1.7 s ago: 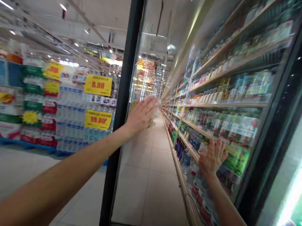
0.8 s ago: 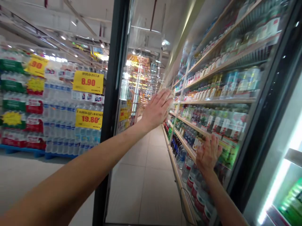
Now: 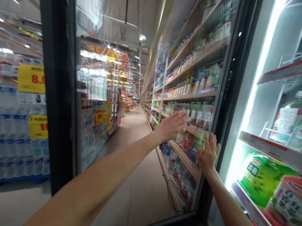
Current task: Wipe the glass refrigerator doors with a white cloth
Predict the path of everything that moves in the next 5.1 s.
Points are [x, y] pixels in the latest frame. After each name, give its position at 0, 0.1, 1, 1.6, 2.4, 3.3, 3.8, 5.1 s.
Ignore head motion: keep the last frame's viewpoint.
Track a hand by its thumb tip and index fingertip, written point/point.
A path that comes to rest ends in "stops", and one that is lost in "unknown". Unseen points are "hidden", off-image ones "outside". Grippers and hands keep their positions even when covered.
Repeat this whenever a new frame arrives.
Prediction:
white cloth: [182, 122] [185, 114] [201, 141] [167, 159] [126, 167] [127, 151] [144, 129] [191, 138]
left hand: [181, 131]/[188, 124] [185, 128]/[190, 121] [202, 152]/[206, 148] [164, 167]/[171, 162] [116, 175]/[127, 168] [124, 160]/[134, 152] [143, 144]/[150, 136] [190, 148]/[194, 143]
right hand: [200, 145]/[205, 135] [204, 146]/[209, 136] [222, 153]/[229, 144] [179, 152]/[184, 140] [165, 151]/[169, 140] [163, 150]/[169, 140] [167, 152]/[172, 141] [203, 157]/[209, 148]

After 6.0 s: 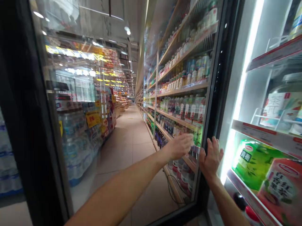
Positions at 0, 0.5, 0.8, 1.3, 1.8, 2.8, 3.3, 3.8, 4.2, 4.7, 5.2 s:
white cloth: [189, 141] [177, 130] [161, 126] [119, 94] [130, 104] [148, 121] [150, 113] [137, 107] [181, 107] [170, 110] [166, 127]
left hand: [189, 147]/[193, 143] [175, 139]/[179, 134] [157, 129]/[164, 123] [121, 111]/[129, 99] unknown
right hand: [202, 149]/[208, 139] [186, 141]/[190, 130] [173, 134]/[179, 122] [162, 130]/[167, 118] [162, 131]/[167, 119] [167, 133]/[171, 120] [168, 133]/[172, 121] [137, 115]/[138, 97] [173, 111]/[179, 101] [164, 123]/[168, 111] [160, 138]/[162, 127]

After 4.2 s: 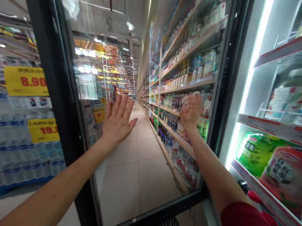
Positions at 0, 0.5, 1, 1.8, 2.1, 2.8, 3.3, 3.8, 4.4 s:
white cloth: [191, 102] [181, 105] [177, 120] [157, 138] [191, 138] [159, 144] [169, 141] [194, 137] [156, 137]
left hand: [137, 118]/[134, 101] [137, 126]/[135, 111] [137, 137]/[136, 123] [135, 142]/[135, 129] [134, 144]/[135, 132] [133, 148]/[134, 136] [132, 150]/[134, 137] [132, 150]/[135, 138] [131, 151]/[135, 140]
right hand: [184, 106]/[190, 97] [175, 117]/[179, 105] [171, 130]/[174, 120] [157, 147]/[157, 137] [181, 143]/[189, 135] [157, 154]/[158, 144] [167, 151]/[169, 142] [187, 145]/[193, 136] [159, 147]/[157, 137]

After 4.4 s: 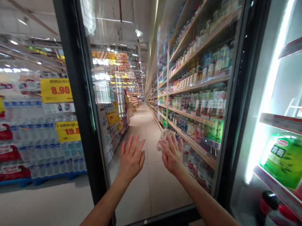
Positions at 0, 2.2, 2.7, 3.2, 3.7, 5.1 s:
white cloth: [166, 139] [130, 132] [127, 140] [149, 134] [190, 126] [218, 127]
right hand: [169, 148]/[167, 138] [129, 148]/[121, 140] [133, 149]/[123, 142] [152, 144]/[146, 136] [184, 138]/[184, 128] [208, 133]/[216, 124]

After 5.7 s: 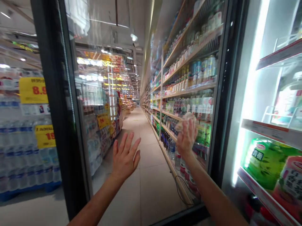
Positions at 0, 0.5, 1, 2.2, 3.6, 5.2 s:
white cloth: [187, 122] [176, 119] [161, 113] [112, 83] [211, 97] [171, 118]
left hand: [139, 150]/[141, 139] [137, 151]/[140, 140] [122, 139]/[118, 124] [78, 122]/[59, 101] [134, 108]/[132, 91] [134, 129]/[134, 114]
right hand: [181, 133]/[185, 123] [172, 130]/[175, 118] [157, 127]/[157, 114] [108, 107]/[102, 90] [205, 101]/[211, 92] [169, 130]/[169, 119]

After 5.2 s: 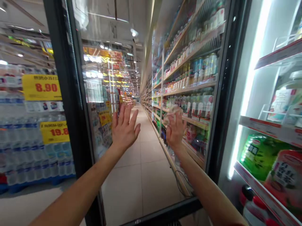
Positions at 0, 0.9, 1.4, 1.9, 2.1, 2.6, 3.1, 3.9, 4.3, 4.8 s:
white cloth: [173, 115] [177, 124] [156, 134] [171, 132] [181, 130] [165, 144] [155, 147] [144, 137] [145, 132] [144, 118]
right hand: [171, 126]/[171, 115] [173, 134]/[174, 124] [162, 141]/[159, 131] [170, 141]/[169, 131] [173, 142]/[175, 132] [165, 154]/[164, 144] [160, 155]/[157, 146] [149, 148]/[149, 137] [172, 132]/[177, 122] [169, 132]/[173, 122]

